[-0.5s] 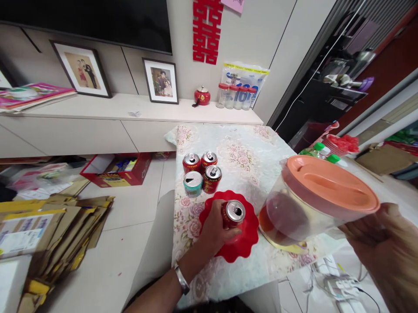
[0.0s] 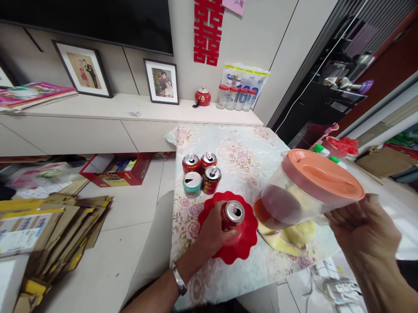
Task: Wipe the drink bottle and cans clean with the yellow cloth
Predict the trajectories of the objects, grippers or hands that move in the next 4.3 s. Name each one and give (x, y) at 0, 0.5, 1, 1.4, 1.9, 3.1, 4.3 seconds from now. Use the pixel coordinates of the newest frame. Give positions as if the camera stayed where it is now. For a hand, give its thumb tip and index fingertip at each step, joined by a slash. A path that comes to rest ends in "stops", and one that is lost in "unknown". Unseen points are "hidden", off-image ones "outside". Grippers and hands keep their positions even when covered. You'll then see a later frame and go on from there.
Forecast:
clear pitcher with orange lid: (302, 193) (270, 169) (265, 173) (265, 173) hidden (267, 172) (267, 172)
yellow cloth: (287, 235) (287, 235) (287, 235) (287, 235) (287, 235) (302, 232) (294, 231)
left hand: (236, 227)/(234, 207) (237, 233)/(233, 209) (240, 234)/(230, 207) (244, 233)/(233, 204) (240, 233)/(231, 204) stops
right hand: (348, 198)/(369, 222) (305, 171)/(302, 190) (294, 174)/(290, 188) (293, 175)/(290, 189) unknown

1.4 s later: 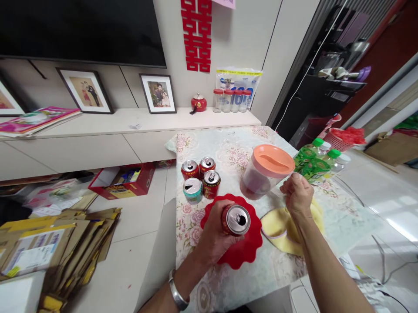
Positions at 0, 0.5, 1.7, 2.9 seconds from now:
yellow cloth: (287, 229) (287, 229) (300, 232) (294, 231)

